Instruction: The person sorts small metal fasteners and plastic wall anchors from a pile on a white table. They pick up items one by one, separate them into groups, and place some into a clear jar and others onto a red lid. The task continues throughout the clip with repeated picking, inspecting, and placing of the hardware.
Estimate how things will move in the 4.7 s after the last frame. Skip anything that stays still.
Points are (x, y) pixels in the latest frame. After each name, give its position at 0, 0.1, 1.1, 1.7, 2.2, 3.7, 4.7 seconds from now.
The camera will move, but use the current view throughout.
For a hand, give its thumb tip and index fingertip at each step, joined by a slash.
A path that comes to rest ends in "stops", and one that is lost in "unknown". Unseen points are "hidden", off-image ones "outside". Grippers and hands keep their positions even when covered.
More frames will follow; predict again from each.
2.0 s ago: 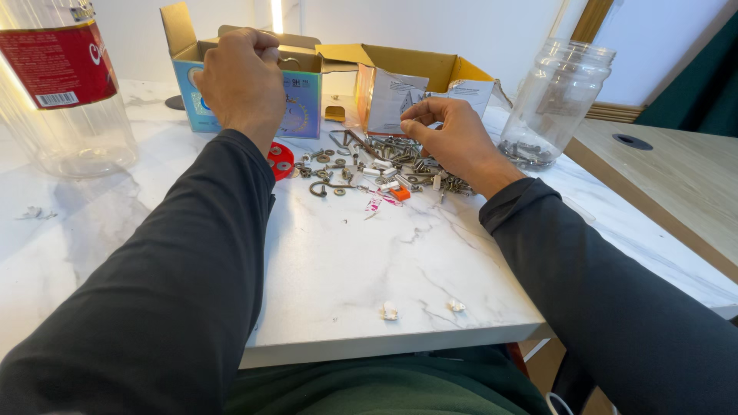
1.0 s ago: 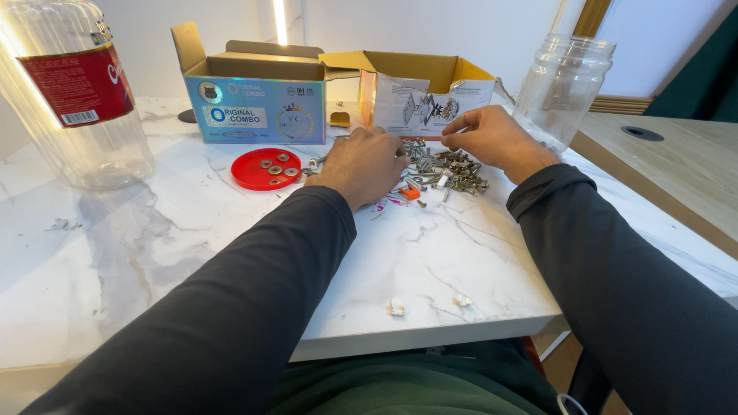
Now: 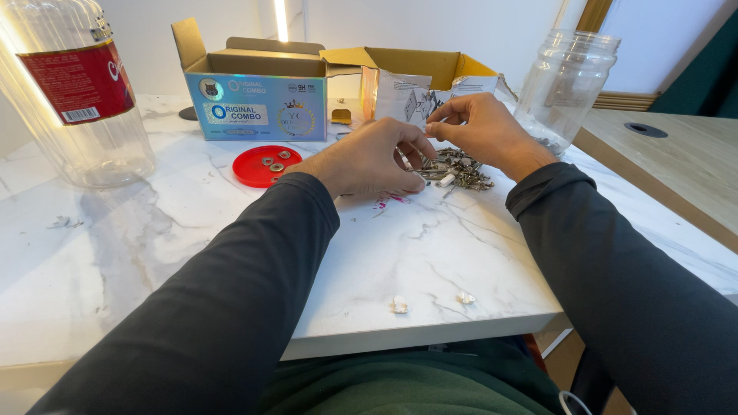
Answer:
orange plastic piece with metal attachment: hidden hidden (404, 172) (402, 174) (398, 137) (411, 143) (420, 149)
white plastic wall anchor: hidden hidden hidden hidden hidden (409, 105) (407, 121)
left hand: (421, 190)/(428, 160) (418, 186)/(429, 160) (404, 182)/(410, 161) (400, 169)/(412, 159) (401, 151)/(411, 132) (409, 129)/(405, 96) (408, 138)/(406, 94)
right hand: (432, 131)/(432, 128) (431, 132)/(431, 128) (415, 165)/(406, 153) (426, 143)/(415, 150) (418, 187)/(421, 173) (419, 112)/(417, 108) (417, 127)/(418, 122)

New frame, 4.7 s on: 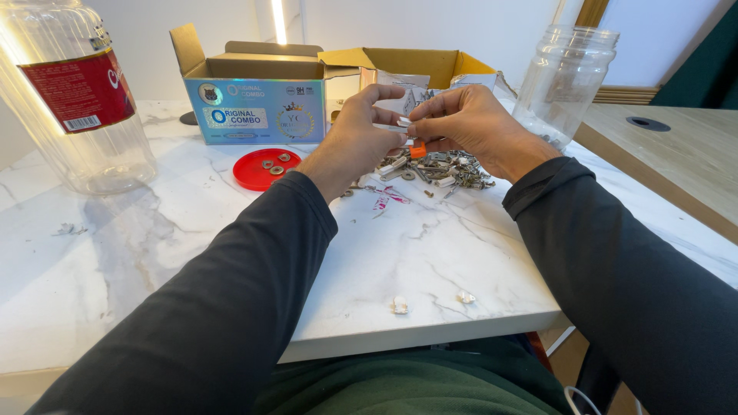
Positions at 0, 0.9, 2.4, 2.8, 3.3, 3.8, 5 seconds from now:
orange plastic piece with metal attachment: (417, 150) (426, 126) (423, 126) (431, 109) (441, 141) (442, 151) (440, 157)
white plastic wall anchor: (404, 122) (412, 121) (416, 115) (406, 117) (402, 106) hidden (404, 92)
left hand: (405, 139)/(402, 95) (409, 131)/(403, 93) (409, 118)/(408, 115) (403, 117)/(408, 119) (394, 105)/(399, 108) (408, 147)/(406, 138) (395, 103)/(394, 93)
right hand: (413, 127)/(414, 123) (430, 101)/(427, 96) (429, 103)/(425, 96) (442, 88)/(444, 78) (429, 117)/(428, 111) (425, 141)/(428, 132) (406, 101)/(412, 91)

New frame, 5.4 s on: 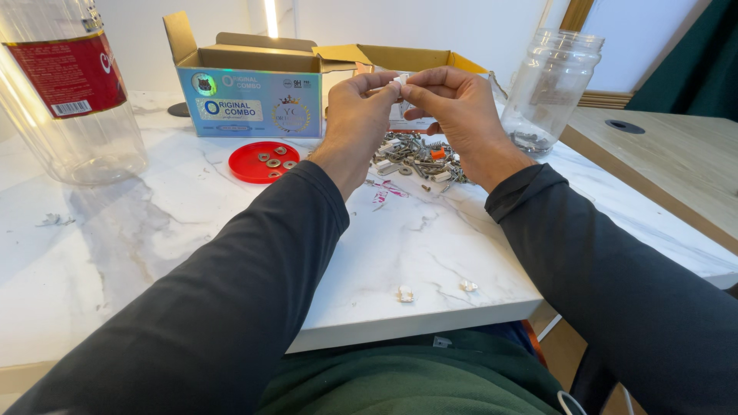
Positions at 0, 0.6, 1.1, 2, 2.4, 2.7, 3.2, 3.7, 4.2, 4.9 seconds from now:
white plastic wall anchor: (399, 82) (406, 85) (452, 35) hidden hidden hidden hidden hidden hidden hidden
white plastic wall anchor: (391, 94) (395, 93) hidden hidden (378, 95) (435, 44) hidden hidden hidden hidden
white plastic wall anchor: (442, 176) (442, 176) (442, 176) (442, 176) (442, 176) (442, 176) (426, 152) (408, 124) (389, 93) hidden
left hand: (395, 84)/(399, 82) (399, 87)/(400, 82) (383, 92)/(370, 80) (373, 94)/(365, 84) (371, 91)/(372, 86) (398, 110)/(401, 100) (433, 185)/(427, 172) (426, 159)/(425, 156) (386, 97)/(389, 91) (404, 152)/(399, 142)
right hand: (408, 88)/(410, 88) (400, 98)/(407, 84) (454, 38)/(460, 36) (396, 77)/(399, 82) (373, 105)/(381, 92) (435, 51)/(442, 47) (445, 69)/(442, 63) (444, 68)/(437, 65) (397, 90)/(392, 92) (409, 103)/(405, 85)

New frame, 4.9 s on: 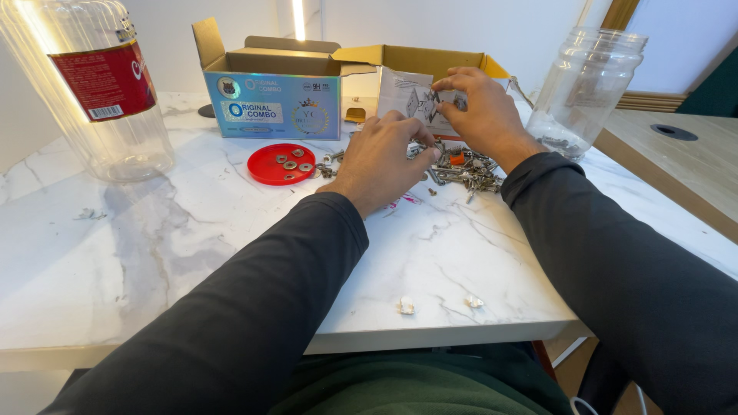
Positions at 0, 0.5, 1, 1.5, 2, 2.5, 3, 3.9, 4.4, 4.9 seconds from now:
left hand: (433, 158)/(428, 148) (440, 177)/(425, 162) (442, 168)/(429, 157) (438, 153)/(430, 148) (430, 164)/(437, 149) (434, 152)/(434, 150) (425, 149)/(426, 149) (421, 154)/(429, 128) (415, 110)/(419, 104) (432, 121)/(419, 101)
right hand: (439, 108)/(436, 89) (480, 93)/(477, 78) (444, 149)/(443, 143) (452, 145)/(449, 138) (450, 148)/(453, 140) (449, 147)/(449, 135) (450, 144)/(447, 120) (448, 144)/(446, 120) (441, 106)/(444, 92) (437, 103)/(441, 91)

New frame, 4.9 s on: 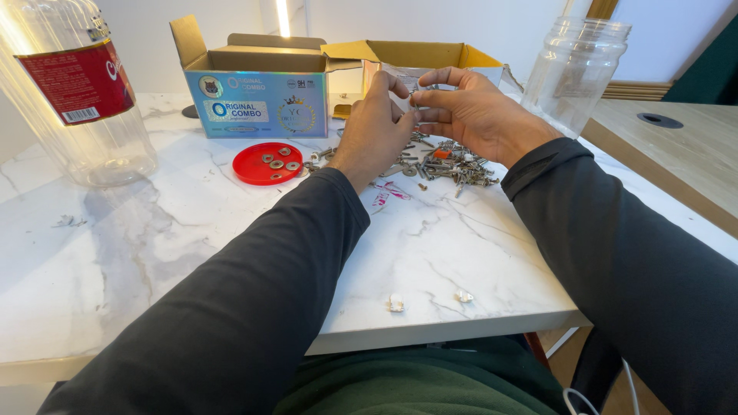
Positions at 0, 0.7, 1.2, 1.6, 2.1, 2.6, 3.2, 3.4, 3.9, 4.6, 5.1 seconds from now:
small metal screw: (413, 98) (410, 102) (408, 113) (403, 103) (398, 69) (388, 31) (443, 18) (462, 13) outside hidden hidden
left hand: (415, 115)/(401, 95) (407, 108)/(404, 103) (404, 107)/(403, 102) (397, 97)/(396, 92) (398, 59)/(394, 50) (368, 29)/(369, 21) (411, 25)/(415, 18) (445, 19)/(439, 12) (520, 60)/(521, 70) (528, 73)/(528, 85) (507, 136)/(494, 123)
right hand: (419, 96)/(423, 84) (419, 102)/(414, 101) (413, 113)/(405, 108) (410, 106)/(407, 103) (408, 71)/(403, 69) (399, 43)/(398, 35) (414, 39)/(419, 42) (467, 23)/(468, 24) outside outside outside

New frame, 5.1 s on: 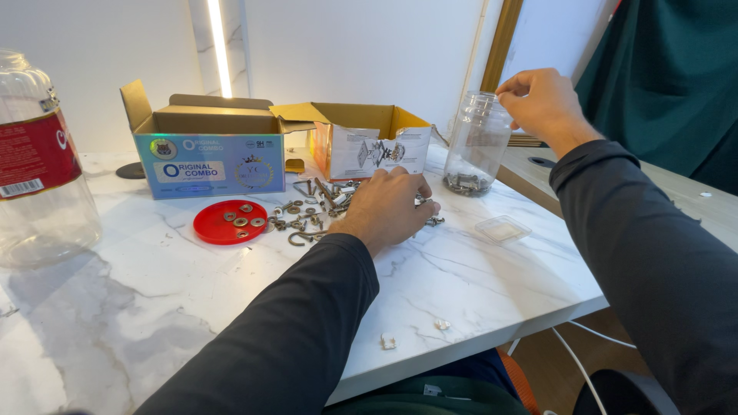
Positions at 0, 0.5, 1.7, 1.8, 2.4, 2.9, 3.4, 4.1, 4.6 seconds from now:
left hand: (435, 209)/(423, 196) (405, 202)/(385, 191) (382, 203)/(375, 199) (382, 203)/(376, 199) (378, 207)/(376, 205) (375, 189)/(361, 163) (364, 190)/(366, 182) stops
right hand: (504, 97)/(503, 96) (432, 129)/(431, 127) (409, 194)/(404, 187) (402, 192)/(399, 183) (404, 196)/(398, 190) (381, 187)/(379, 175) (401, 202)/(394, 193) (405, 205)/(400, 197) (401, 207)/(405, 202)

